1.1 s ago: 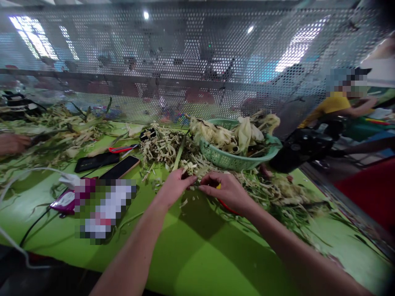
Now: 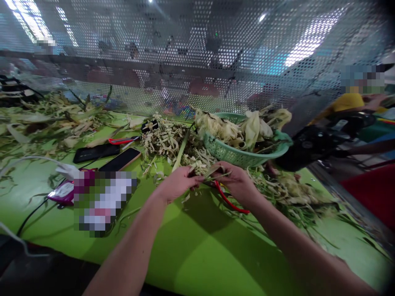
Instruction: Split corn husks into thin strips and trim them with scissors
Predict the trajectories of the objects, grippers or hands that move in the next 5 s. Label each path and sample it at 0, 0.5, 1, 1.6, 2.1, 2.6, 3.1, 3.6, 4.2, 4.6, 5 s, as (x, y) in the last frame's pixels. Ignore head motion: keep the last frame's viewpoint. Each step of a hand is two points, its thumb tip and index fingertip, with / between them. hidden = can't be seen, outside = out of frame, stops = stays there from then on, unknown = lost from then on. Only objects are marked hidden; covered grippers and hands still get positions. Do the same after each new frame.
bunch of thin corn husk strips: (204, 174) (201, 168) (192, 164) (178, 154) (202, 171) (206, 174) (205, 173) (201, 170) stops
left hand: (206, 179)/(202, 181) (199, 169)/(194, 176) (197, 166)/(194, 169) (181, 156)/(179, 162) (199, 167)/(195, 171) (206, 171)/(204, 171) (205, 170)/(203, 172) (202, 167)/(199, 169) (204, 168)/(201, 169) (200, 168)/(198, 166) (202, 170)/(199, 163)
right hand: (211, 172)/(213, 178) (210, 174)/(210, 169) (202, 184)/(200, 186) (199, 192)/(197, 194) (213, 171)/(212, 168) (212, 170)/(211, 167) (213, 167)/(214, 170) (206, 177)/(210, 180) (208, 174)/(208, 173) (212, 169)/(210, 177) (207, 175)/(208, 185)

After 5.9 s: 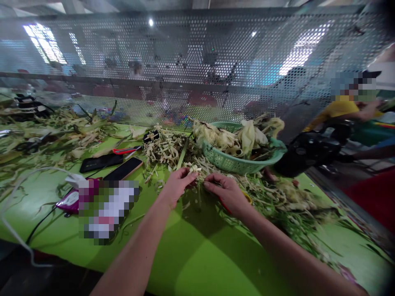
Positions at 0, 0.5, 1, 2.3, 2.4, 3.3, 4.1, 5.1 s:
bunch of thin corn husk strips: (198, 175) (200, 175) (199, 179) (203, 180) (203, 179) (209, 180) (208, 180) (202, 181)
left hand: (201, 173)/(198, 174) (200, 172)/(196, 173) (199, 173)/(198, 177) (207, 182)/(202, 179) (207, 181)/(201, 179) (209, 188)/(207, 187) (211, 184)/(207, 183) (202, 174)/(198, 181)
right hand: (205, 183)/(205, 186) (206, 181)/(206, 181) (204, 185)/(203, 183) (208, 180)/(208, 179) (208, 180)/(209, 181) (215, 173)/(215, 178) (212, 175)/(214, 179) (207, 182)/(205, 182)

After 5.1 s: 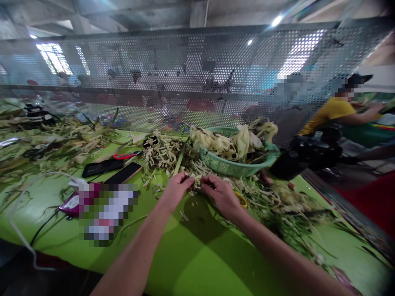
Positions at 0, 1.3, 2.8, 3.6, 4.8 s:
bunch of thin corn husk strips: (196, 183) (195, 182) (195, 179) (196, 176) (194, 175)
left hand: (196, 177)/(193, 183) (199, 181)/(197, 181) (197, 178)/(196, 177) (195, 177)/(193, 174) (196, 178)/(192, 176)
right hand: (201, 184)/(200, 185) (200, 183)/(200, 187) (198, 170)/(201, 170) (203, 167)/(201, 166) (197, 174)/(198, 172)

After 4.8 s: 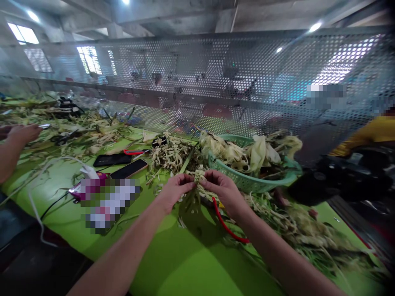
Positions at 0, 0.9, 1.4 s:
left hand: (199, 184)/(196, 182) (192, 175)/(190, 175) (197, 184)/(194, 186)
right hand: (201, 180)/(203, 178) (194, 189)/(194, 185) (195, 187)/(196, 190)

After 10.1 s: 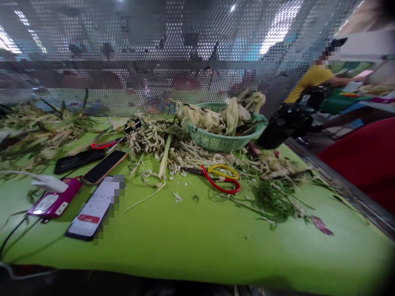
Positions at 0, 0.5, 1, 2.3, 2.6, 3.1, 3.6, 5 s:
long pale green corn husk: hidden hidden hidden (268, 87) (236, 129) (192, 137) (201, 138) (177, 141)

